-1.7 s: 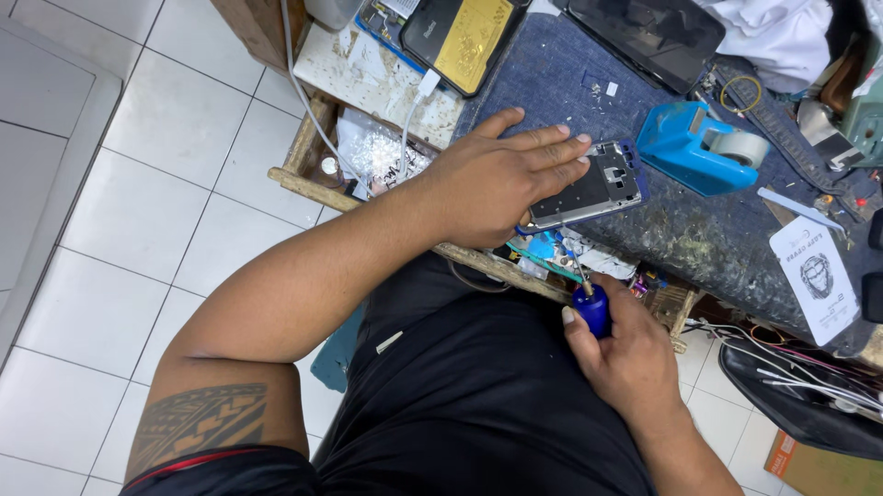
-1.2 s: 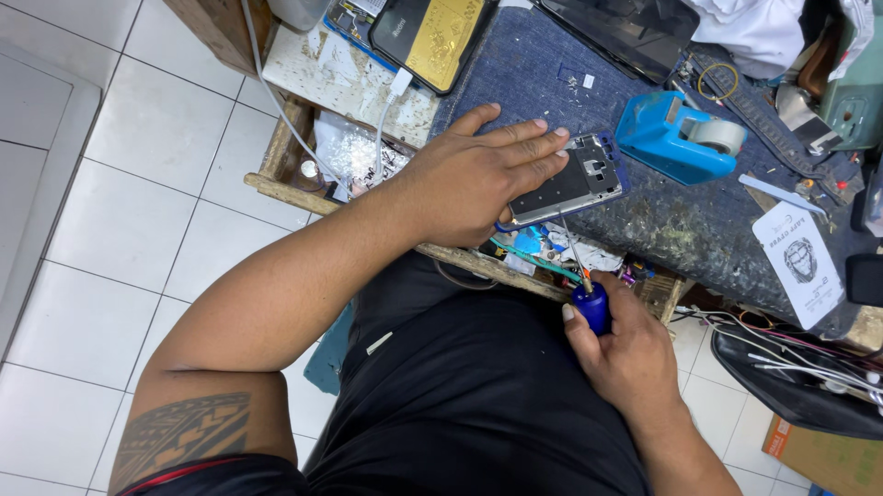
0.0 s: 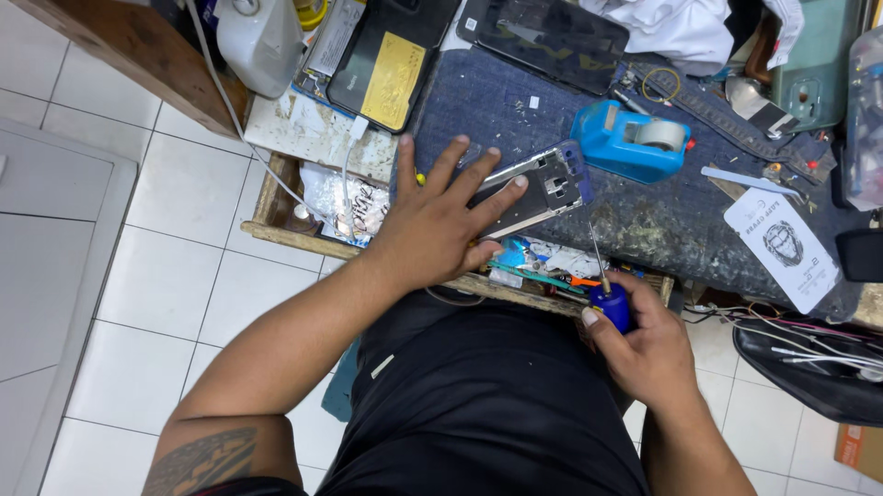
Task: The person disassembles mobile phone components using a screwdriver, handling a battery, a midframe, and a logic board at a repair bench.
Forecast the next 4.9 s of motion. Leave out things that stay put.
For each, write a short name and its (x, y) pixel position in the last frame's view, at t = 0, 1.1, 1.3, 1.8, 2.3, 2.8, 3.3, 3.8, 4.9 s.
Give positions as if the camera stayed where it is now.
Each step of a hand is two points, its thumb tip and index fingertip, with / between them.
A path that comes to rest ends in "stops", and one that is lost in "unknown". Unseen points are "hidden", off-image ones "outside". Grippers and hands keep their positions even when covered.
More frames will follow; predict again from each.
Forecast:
blue-edged phone midframe: (531, 193) (520, 208) (537, 237) (544, 249) stops
blue-handled rotary screwdriver tool: (610, 303) (604, 265) (617, 278) (630, 282) (629, 276) (634, 272) (634, 274) (637, 272) (621, 282)
left hand: (503, 259)/(522, 186) (497, 268)/(517, 203) (515, 269)/(527, 211) (519, 262)/(529, 215) (521, 262)/(520, 206) (519, 264)/(513, 205) (519, 264)/(511, 202) (518, 265)/(507, 199) (518, 263)/(502, 198)
right hand: (590, 316)/(611, 276) (586, 270)/(619, 230) (599, 284)/(629, 244) (614, 293)/(645, 248) (612, 289)/(641, 240) (621, 290)/(646, 238) (626, 291)/(647, 237) (627, 292)/(649, 234) (614, 305)/(632, 244)

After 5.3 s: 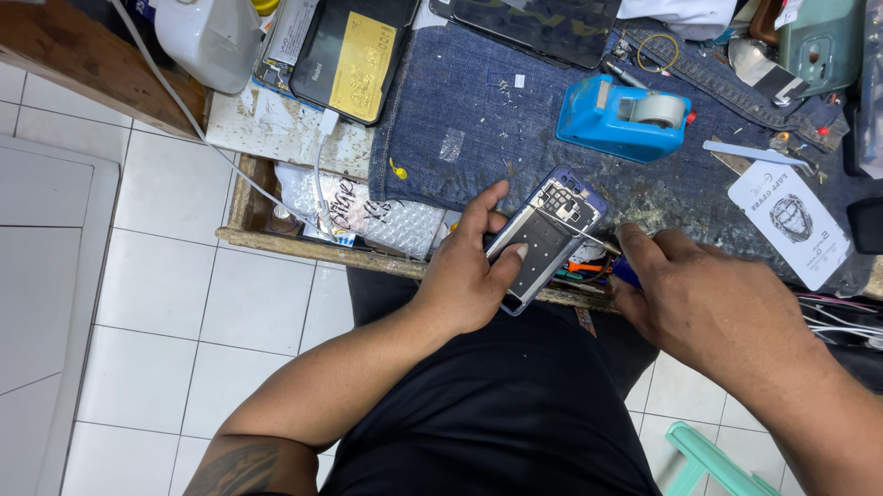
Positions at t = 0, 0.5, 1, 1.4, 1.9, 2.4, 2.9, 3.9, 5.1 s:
blue-edged phone midframe: (544, 240) (543, 241) (543, 240) (542, 240) (544, 239) (524, 263) (530, 238) (539, 231) (546, 232)
blue-handled rotary screwdriver tool: (625, 269) (621, 272) (616, 274) (616, 276) (609, 281) (611, 272) (592, 292) (576, 296) (562, 311)
left hand: (519, 253)/(498, 184) (519, 253)/(496, 184) (518, 252)/(498, 183) (517, 253)/(497, 182) (518, 251)/(495, 180) (489, 286)/(475, 221) (498, 282)/(493, 221) (516, 261)/(530, 237) (523, 291)/(538, 245)
right hand: (617, 291)/(637, 228) (613, 297)/(634, 234) (609, 299)/(629, 237) (608, 301)/(626, 240) (602, 302)/(619, 239) (600, 290)/(619, 231) (574, 310)/(596, 255) (559, 306)/(581, 258) (545, 327)/(563, 272)

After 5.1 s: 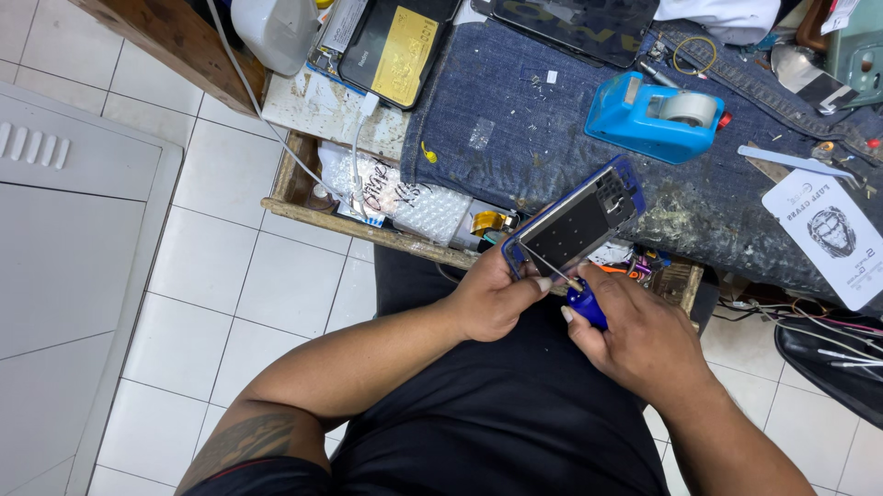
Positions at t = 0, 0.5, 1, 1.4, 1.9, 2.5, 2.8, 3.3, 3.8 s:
blue-edged phone midframe: (573, 225) (578, 224) (592, 230) (600, 229) (602, 230) (570, 272) (569, 272) (568, 284) (569, 286)
blue-handled rotary screwdriver tool: (585, 303) (586, 305) (587, 307) (591, 307) (606, 301) (631, 301) (647, 310) stops
left hand: (547, 283)/(564, 237) (548, 281)/(569, 257) (558, 256)/(579, 213) (578, 273)/(594, 236) (565, 277)/(579, 236) (552, 247)/(571, 222) (543, 254)/(567, 206) (557, 264)/(589, 212) (559, 267)/(599, 216)
right hand: (567, 319)/(588, 264) (569, 321)/(586, 269) (570, 323)/(590, 273) (571, 321)/(594, 274) (586, 317)/(602, 271) (608, 309)/(650, 258) (623, 316)/(656, 277) (623, 315)/(660, 275) (623, 316)/(663, 274)

